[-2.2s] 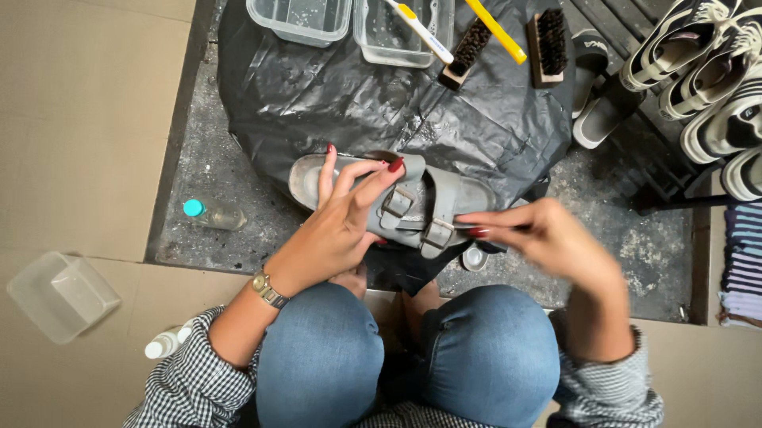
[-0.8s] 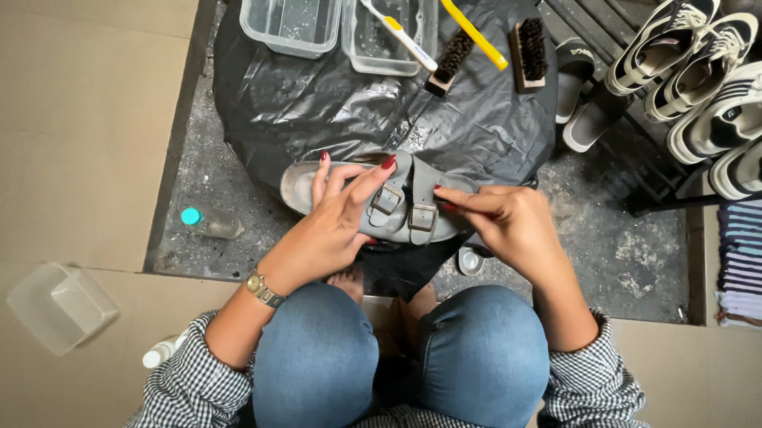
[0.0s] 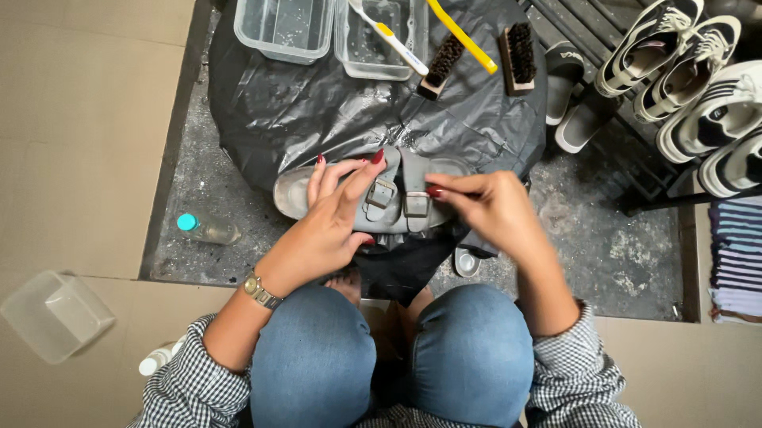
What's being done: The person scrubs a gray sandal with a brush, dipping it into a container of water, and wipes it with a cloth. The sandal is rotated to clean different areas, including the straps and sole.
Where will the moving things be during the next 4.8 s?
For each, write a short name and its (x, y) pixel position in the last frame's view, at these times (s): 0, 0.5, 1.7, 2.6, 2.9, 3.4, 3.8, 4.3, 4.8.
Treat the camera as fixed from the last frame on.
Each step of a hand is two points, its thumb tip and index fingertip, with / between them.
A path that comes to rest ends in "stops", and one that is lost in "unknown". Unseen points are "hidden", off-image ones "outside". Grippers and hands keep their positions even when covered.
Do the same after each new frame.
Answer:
gray buckled sandal: (379, 194) (378, 194) (378, 190) (374, 191) (350, 198) (345, 197) (356, 192) (375, 190) (379, 194)
black long-handled brush: (441, 190) (472, 182) (493, 189) (390, 11) (333, 10) (321, 19) (393, 16) (479, 173) (480, 175)
left hand: (365, 242)/(380, 161) (369, 241)/(377, 157) (371, 240)/(374, 143) (336, 237)/(310, 157) (342, 244)/(289, 162) (337, 245)/(287, 163) (342, 241)/(306, 168) (365, 243)/(354, 153) (364, 247)/(341, 148)
right hand: (433, 197)/(422, 176) (483, 191)/(470, 172) (509, 203)/(501, 186) (426, 28)/(412, 26) (353, 27)/outside (343, 22)/(319, 16) (419, 43)/(409, 24) (493, 195)/(489, 169) (496, 196)/(480, 172)

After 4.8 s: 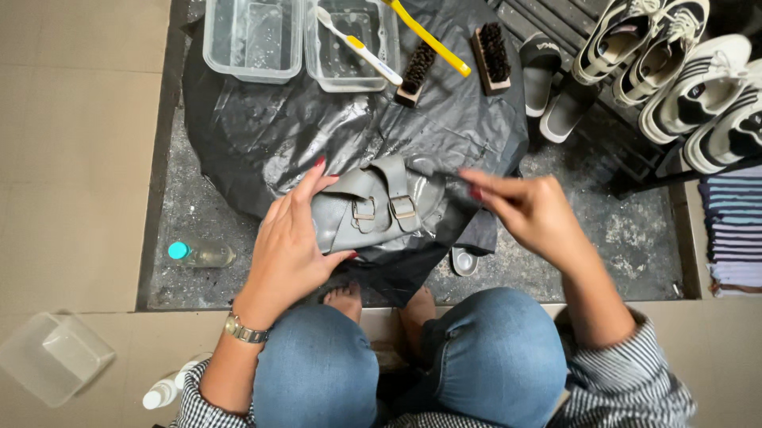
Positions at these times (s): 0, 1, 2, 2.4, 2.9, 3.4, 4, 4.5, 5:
gray buckled sandal: (363, 207) (364, 208) (361, 208) (362, 207) (362, 209) (365, 212) (362, 214) (361, 213) (345, 223)
black long-handled brush: (462, 178) (469, 180) (454, 211) (455, 182) (445, 188) (433, 206) (439, 210) (482, 198) (308, 30)
left hand: (354, 261)/(320, 166) (353, 261)/(321, 171) (354, 258)/(319, 173) (351, 263)/(320, 172) (350, 263)/(323, 172) (353, 265)/(320, 171) (354, 269)/(322, 173) (357, 271)/(325, 178) (364, 263)/(365, 229)
right hand: (480, 197)/(462, 175) (493, 198)/(476, 189) (475, 224)/(457, 204) (461, 198)/(453, 180) (444, 203)/(435, 184) (439, 217)/(421, 197) (452, 221)/(438, 202) (507, 213)/(484, 190) (340, 35)/(329, 33)

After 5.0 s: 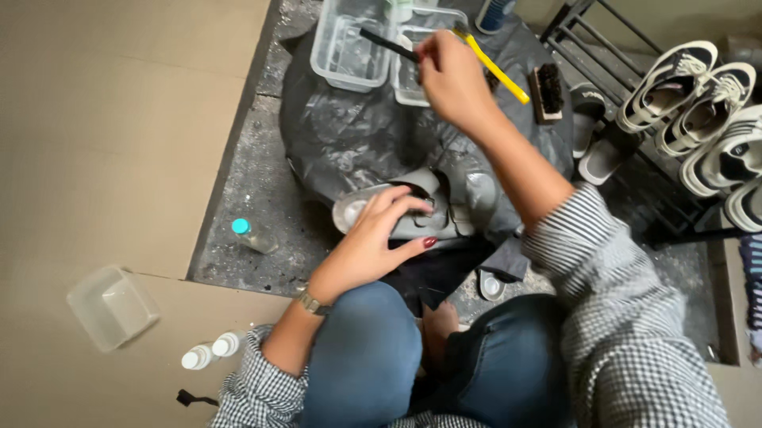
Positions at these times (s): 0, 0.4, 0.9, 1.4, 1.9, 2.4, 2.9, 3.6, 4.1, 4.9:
gray buckled sandal: (414, 207) (406, 206) (424, 203) (433, 204) (432, 203) (431, 203) (431, 204) (445, 213) (458, 212) (429, 210)
black long-handled brush: (405, 52) (386, 62) (455, 73) (461, 235) (461, 204) (474, 233) (492, 225) (547, 212) (517, 158) (517, 158)
gray and yellow cloth: (507, 259) (507, 259) (507, 259) (507, 259) (507, 259) (507, 259) (507, 259) (507, 259) (507, 259) (585, 260)
left hand: (426, 243)/(430, 215) (429, 222)/(433, 184) (421, 214)/(418, 169) (430, 224)/(420, 176) (417, 217)/(416, 173) (418, 214)/(415, 171) (419, 215)/(416, 170) (468, 205)/(454, 173) (481, 184)/(484, 179) (471, 217)/(461, 178)
right hand: (430, 59)/(421, 56) (401, 65)/(383, 59) (483, 85)/(468, 72) (486, 237)/(473, 221) (503, 211)/(487, 196) (499, 232)/(480, 222) (523, 229)/(511, 219) (573, 235)/(573, 206) (587, 261)/(591, 249) (614, 270)/(615, 279)

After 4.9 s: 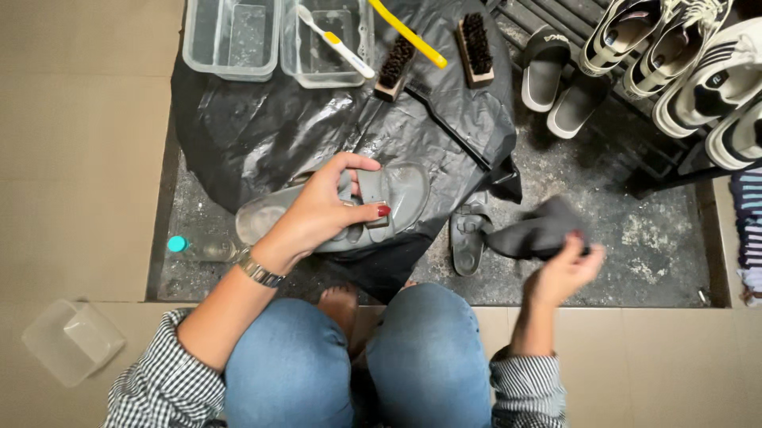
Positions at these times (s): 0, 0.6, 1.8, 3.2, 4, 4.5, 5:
gray buckled sandal: (337, 212) (329, 206) (330, 207) (320, 215) (317, 218) (326, 212) (328, 218)
gray and yellow cloth: (538, 233) (437, 195) (442, 165) (389, 219) (377, 220) (411, 250) (573, 259)
left hand: (384, 214)/(373, 168) (381, 226)/(376, 165) (376, 231)/(374, 164) (292, 243)/(263, 165) (301, 244)/(269, 173) (307, 249)/(263, 171) (322, 199)/(384, 179)
right hand: (574, 237)/(577, 246) (414, 228)/(417, 230) (417, 188)/(402, 163) (370, 242)/(342, 226) (357, 238)/(322, 231) (462, 247)/(431, 232) (623, 242)/(640, 242)

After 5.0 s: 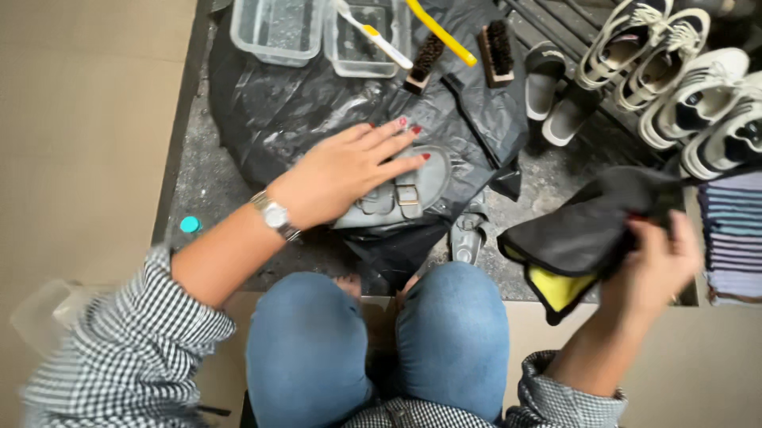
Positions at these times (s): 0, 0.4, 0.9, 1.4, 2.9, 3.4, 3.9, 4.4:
gray buckled sandal: (367, 193) (376, 195) (348, 173) (323, 152) (328, 152) (330, 151) (331, 156) (335, 158)
black long-handled brush: (473, 124) (473, 124) (466, 111) (503, 96) (419, 157) (432, 135) (424, 171) (458, 161)
gray and yellow cloth: (589, 235) (523, 237) (464, 235) stops
left hand: (360, 175)/(423, 158) (357, 187)/(443, 175) (339, 193)/(342, 100) (312, 166)/(285, 141) (349, 195)/(333, 110) (349, 199)/(336, 115) (347, 201)/(340, 120) (352, 200)/(349, 127)
right hand: (630, 223)/(645, 223) (534, 221)/(551, 194) (472, 125)/(491, 112) (528, 118)/(529, 114) (452, 173)/(425, 150) (470, 147)/(441, 128) (461, 192)/(430, 166) (488, 174)/(465, 153)

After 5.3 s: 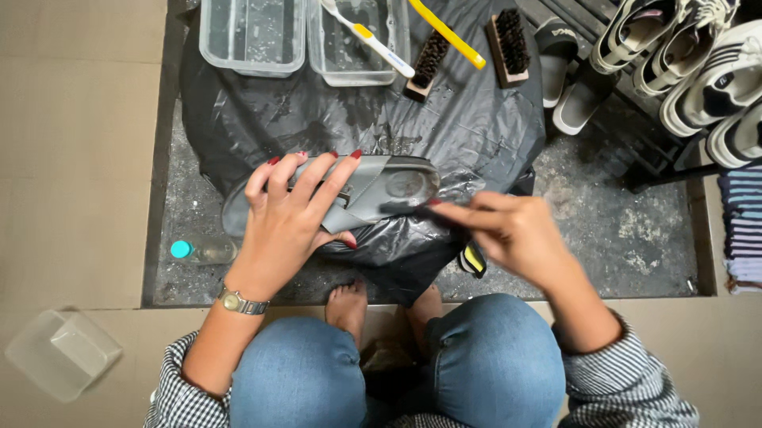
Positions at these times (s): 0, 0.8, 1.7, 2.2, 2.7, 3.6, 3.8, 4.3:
black long-handled brush: (435, 209) (446, 209) (440, 212) (451, 205) (476, 209) (477, 199) (460, 173) (463, 177)
right hand: (478, 220)/(434, 204) (492, 224)/(448, 201) (474, 218)/(440, 202) (491, 217)/(452, 202) (520, 219)/(486, 199) (526, 215)/(489, 199) (508, 192)/(470, 173) (507, 193)/(474, 175)

